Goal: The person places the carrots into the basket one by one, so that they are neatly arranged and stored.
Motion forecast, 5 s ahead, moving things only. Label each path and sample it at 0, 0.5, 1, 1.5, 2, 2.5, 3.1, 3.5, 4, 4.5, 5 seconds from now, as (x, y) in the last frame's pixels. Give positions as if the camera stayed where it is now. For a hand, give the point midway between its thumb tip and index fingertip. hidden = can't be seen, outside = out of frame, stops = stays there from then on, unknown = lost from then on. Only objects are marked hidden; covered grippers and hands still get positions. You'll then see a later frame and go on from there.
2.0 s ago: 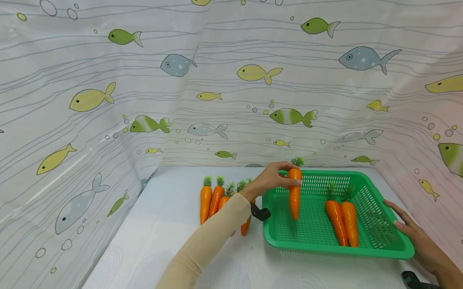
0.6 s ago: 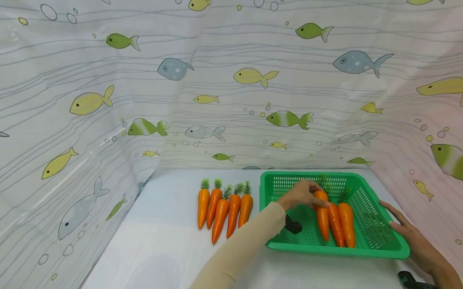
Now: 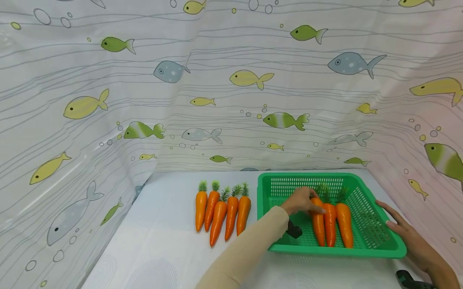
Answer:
orange toy carrot with green top: (318, 220) (310, 221) stops
left hand: (320, 208) (317, 206) (301, 183) (262, 175) (230, 183) (204, 193) (196, 195) (199, 196) (202, 197) (200, 196) (196, 190)

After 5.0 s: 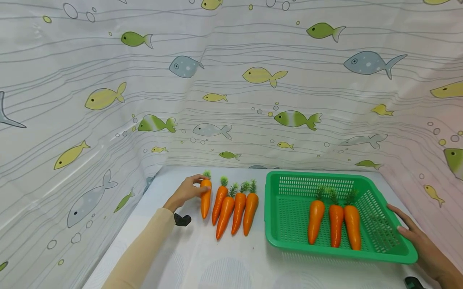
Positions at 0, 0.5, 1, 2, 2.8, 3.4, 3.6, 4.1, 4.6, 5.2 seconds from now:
orange toy carrot with green top: (205, 197) (212, 193) (220, 190) (244, 187) (277, 191) (294, 195) (299, 196) (307, 208) (306, 215) (314, 221)
left hand: (205, 185) (211, 179) (220, 177) (244, 171) (279, 175) (296, 179) (301, 181) (311, 195) (309, 202) (309, 210)

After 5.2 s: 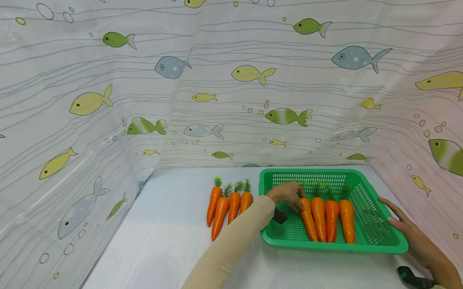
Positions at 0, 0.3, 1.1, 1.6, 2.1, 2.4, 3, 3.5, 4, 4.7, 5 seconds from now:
orange toy carrot with green top: (213, 204) (213, 204) (213, 204) (213, 204) (213, 204) (213, 204) (207, 203) (207, 198) stops
left hand: (302, 206) (303, 207) (281, 180) (243, 177) (222, 185) (214, 189) (212, 194) (213, 194) (214, 193) (210, 192) (208, 189)

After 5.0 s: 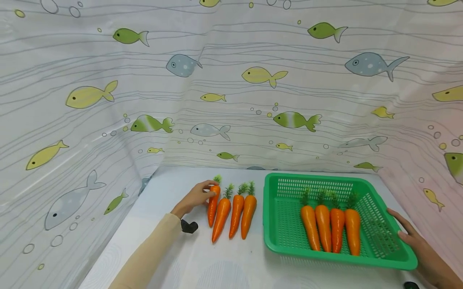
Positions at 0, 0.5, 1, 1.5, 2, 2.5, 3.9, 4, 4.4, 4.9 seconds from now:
orange toy carrot with green top: (213, 205) (213, 203) (219, 199) (231, 196) (245, 196) (263, 196) (299, 208) (300, 210) (300, 217) (297, 222)
left hand: (213, 190) (212, 188) (217, 182) (229, 180) (244, 179) (262, 180) (301, 194) (301, 195) (301, 204) (299, 209)

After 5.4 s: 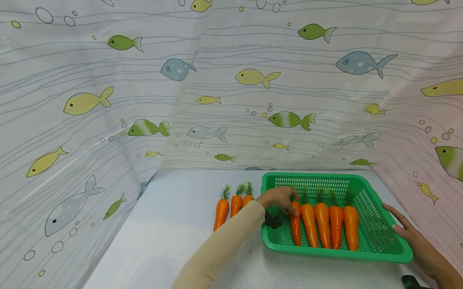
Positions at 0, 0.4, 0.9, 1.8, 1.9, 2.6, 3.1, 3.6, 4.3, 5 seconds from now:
orange toy carrot with green top: (221, 215) (221, 215) (221, 215) (221, 215) (221, 215) (221, 215) (217, 220) (216, 219) (213, 214) (220, 198)
left hand: (296, 209) (292, 199) (268, 186) (225, 191) (224, 191) (216, 195) (221, 201) (223, 207) (220, 203) (225, 185)

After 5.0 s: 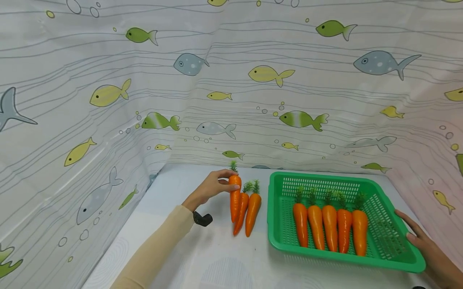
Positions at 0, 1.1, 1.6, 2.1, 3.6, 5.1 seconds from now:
orange toy carrot with green top: (235, 197) (273, 189) (292, 191) (312, 196) (363, 228) (372, 230)
left hand: (233, 182) (272, 173) (291, 174) (311, 180) (362, 211) (302, 180)

